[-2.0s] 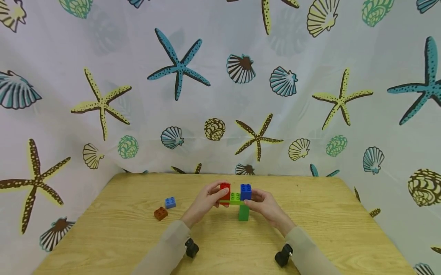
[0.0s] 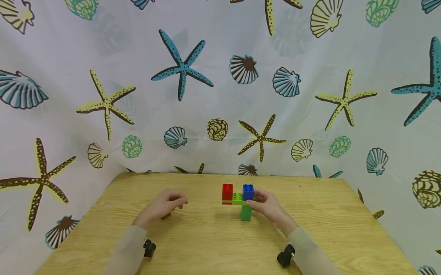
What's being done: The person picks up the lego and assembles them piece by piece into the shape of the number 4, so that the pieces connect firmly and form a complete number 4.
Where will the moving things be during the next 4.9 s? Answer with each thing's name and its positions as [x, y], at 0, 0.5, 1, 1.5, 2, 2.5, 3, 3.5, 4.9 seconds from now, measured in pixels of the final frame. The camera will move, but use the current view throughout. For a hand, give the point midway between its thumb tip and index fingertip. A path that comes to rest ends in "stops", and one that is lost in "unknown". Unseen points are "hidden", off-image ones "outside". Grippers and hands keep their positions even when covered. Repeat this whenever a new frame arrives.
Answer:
brown lego brick: [165, 216] [165, 216] [164, 212] [165, 212] [166, 212] [171, 206] [180, 201] [189, 191] [214, 179]
left hand: [179, 195] [166, 200] [164, 204] [164, 207] [164, 204] [171, 199] [178, 194] [186, 184] [207, 173]

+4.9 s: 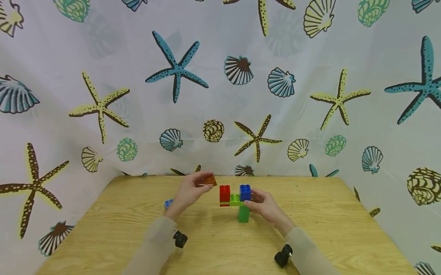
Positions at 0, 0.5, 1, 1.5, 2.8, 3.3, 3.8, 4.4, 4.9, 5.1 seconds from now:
brown lego brick: [210, 180] [227, 182] [235, 183] [244, 185] stops
left hand: [203, 174] [218, 176] [225, 177] [233, 179] [235, 181] [235, 183] [235, 182] [234, 181] [231, 179] [226, 178]
right hand: [231, 188] [231, 189] [230, 189] [230, 189] [232, 184] [232, 184] [232, 184] [232, 179] stops

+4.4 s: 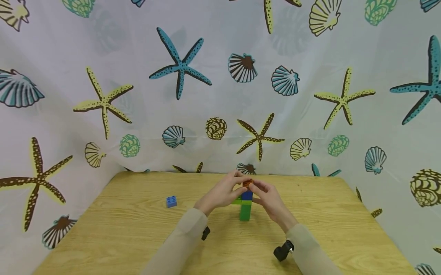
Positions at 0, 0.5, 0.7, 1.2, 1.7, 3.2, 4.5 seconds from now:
light blue lego brick: [171, 202] [171, 202] [171, 202] [171, 202] hidden [172, 201] [187, 190]
left hand: [237, 179] [234, 177] [228, 176] [210, 171] [195, 171] [169, 191] [182, 183]

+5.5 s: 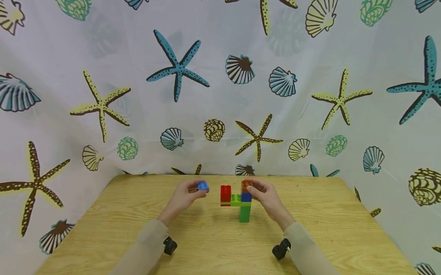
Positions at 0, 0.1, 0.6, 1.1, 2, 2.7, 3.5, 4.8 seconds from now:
light blue lego brick: [203, 187] [205, 186] [210, 183] [218, 183] [225, 185] stops
left hand: [197, 181] [198, 179] [202, 178] [210, 177] [216, 180] [217, 177] [217, 176] [217, 182]

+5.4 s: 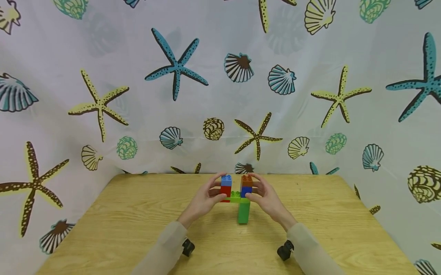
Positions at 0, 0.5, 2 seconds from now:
brown lego brick: [247, 181] [243, 177] [240, 188]
light blue lego brick: [226, 180] [223, 177] [222, 189]
left hand: [215, 179] [211, 177] [209, 188]
right hand: [233, 178] [231, 179] [229, 189]

